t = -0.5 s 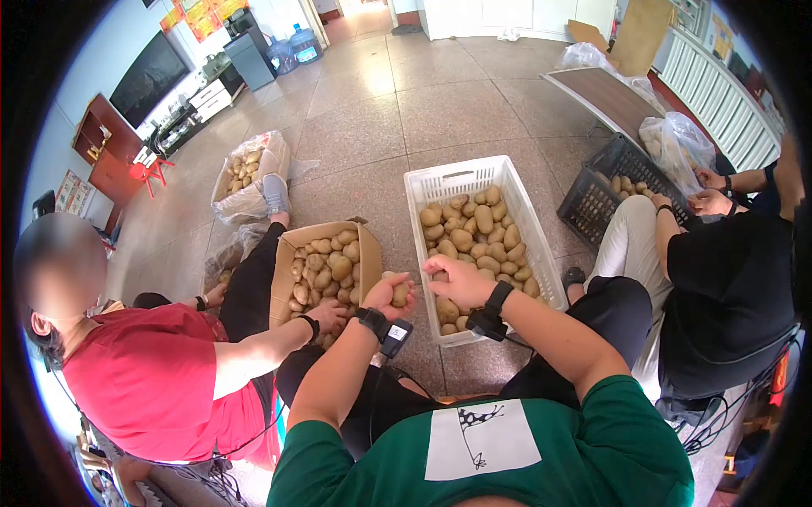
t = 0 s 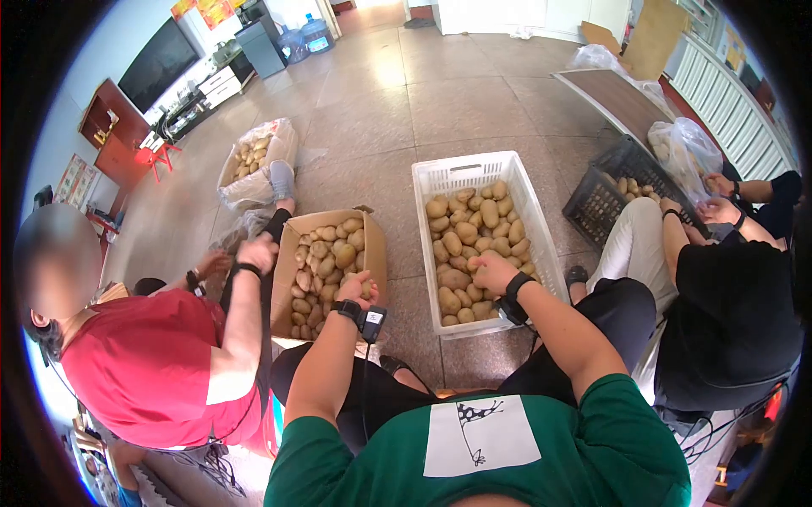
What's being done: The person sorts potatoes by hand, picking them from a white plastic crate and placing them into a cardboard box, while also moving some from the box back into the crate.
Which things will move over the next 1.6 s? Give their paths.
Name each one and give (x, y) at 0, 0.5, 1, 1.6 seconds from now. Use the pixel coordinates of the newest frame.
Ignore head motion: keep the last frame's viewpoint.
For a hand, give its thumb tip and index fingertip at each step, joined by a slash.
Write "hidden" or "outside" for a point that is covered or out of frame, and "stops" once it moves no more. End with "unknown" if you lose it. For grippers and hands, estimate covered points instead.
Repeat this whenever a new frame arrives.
left hand: (369, 270)/(372, 277) (338, 290)/(338, 297) (339, 304)/(342, 306) (369, 277)/(371, 277)

